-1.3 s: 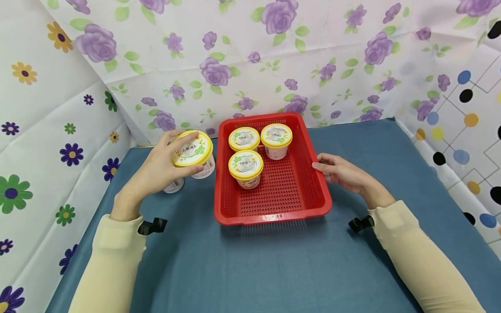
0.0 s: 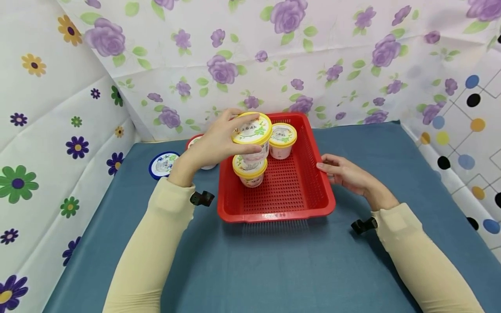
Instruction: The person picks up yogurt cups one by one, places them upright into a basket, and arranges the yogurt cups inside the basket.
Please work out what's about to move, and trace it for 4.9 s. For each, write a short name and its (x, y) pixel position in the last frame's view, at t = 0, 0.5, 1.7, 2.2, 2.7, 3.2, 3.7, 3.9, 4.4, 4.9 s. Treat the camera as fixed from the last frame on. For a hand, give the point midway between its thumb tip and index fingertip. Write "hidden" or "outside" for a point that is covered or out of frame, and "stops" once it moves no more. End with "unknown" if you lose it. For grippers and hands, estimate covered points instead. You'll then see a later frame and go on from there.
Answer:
yellow-lidded yogurt cup: (253, 136) (273, 135) (288, 148) (287, 149) (287, 152) (288, 156) (289, 161) stops
left hand: (258, 133) (277, 134) (291, 146) (290, 148) (291, 149) (291, 155) (293, 160) stops

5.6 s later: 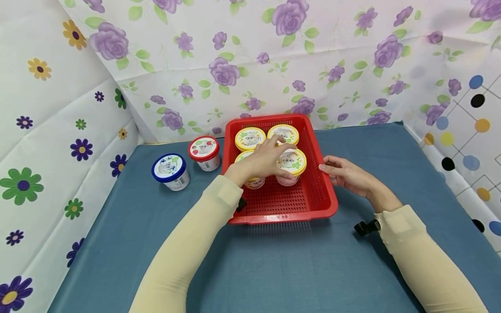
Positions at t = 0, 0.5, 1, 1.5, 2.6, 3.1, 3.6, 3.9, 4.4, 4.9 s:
left hand: (291, 162) (286, 147) (274, 132) (255, 115) (182, 123) (175, 136) (173, 144) (174, 152) (174, 159) (174, 164)

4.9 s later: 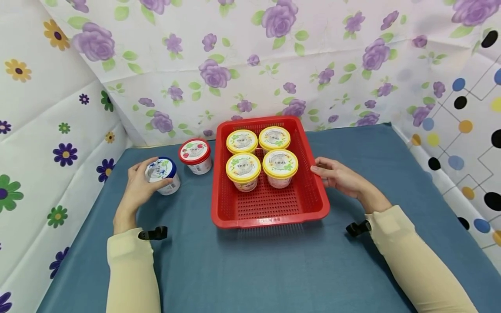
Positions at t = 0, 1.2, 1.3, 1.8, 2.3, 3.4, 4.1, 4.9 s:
blue-lidded yogurt cup: (163, 176) (162, 175) (162, 175) (161, 174) (162, 167) (161, 158) (169, 151) (210, 153)
left hand: (164, 167) (165, 169) (165, 169) (166, 168) (165, 162) (163, 154) (173, 148) (210, 152)

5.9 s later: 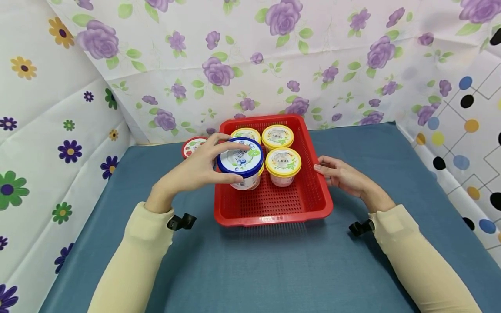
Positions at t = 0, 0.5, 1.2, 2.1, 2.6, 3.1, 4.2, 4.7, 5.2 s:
blue-lidded yogurt cup: (242, 163) (266, 165) (291, 179) (297, 193) stops
left hand: (243, 164) (267, 167) (290, 181) (296, 194) (293, 199) (291, 198) (291, 198) (287, 180) (246, 148)

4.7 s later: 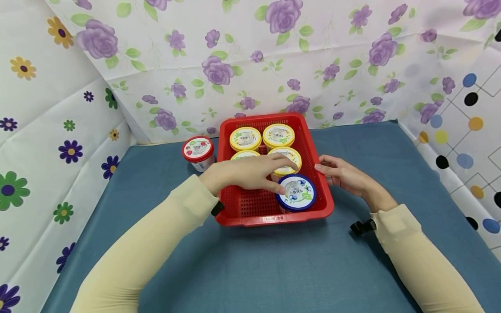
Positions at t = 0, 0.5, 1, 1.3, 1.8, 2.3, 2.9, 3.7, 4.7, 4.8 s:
red-lidded yogurt cup: (199, 153) (199, 153) (199, 153) (199, 153) (198, 154) (198, 154) (198, 153) (194, 151) (186, 136) (186, 133)
left hand: (288, 180) (246, 147) (204, 136) (202, 140) (201, 147) (200, 151) (200, 154) (196, 150) (188, 136) (188, 133)

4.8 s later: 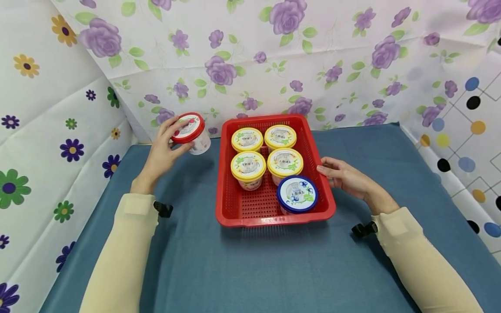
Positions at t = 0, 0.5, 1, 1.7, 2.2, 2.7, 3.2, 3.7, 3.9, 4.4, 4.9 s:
red-lidded yogurt cup: (190, 133) (203, 128) (221, 135) (237, 150) (244, 161) (249, 176) (252, 186) (253, 193) (253, 195) (257, 197) (257, 198)
left hand: (190, 133) (201, 130) (218, 136) (232, 151) (238, 162) (245, 177) (247, 190) (249, 199) (250, 201) stops

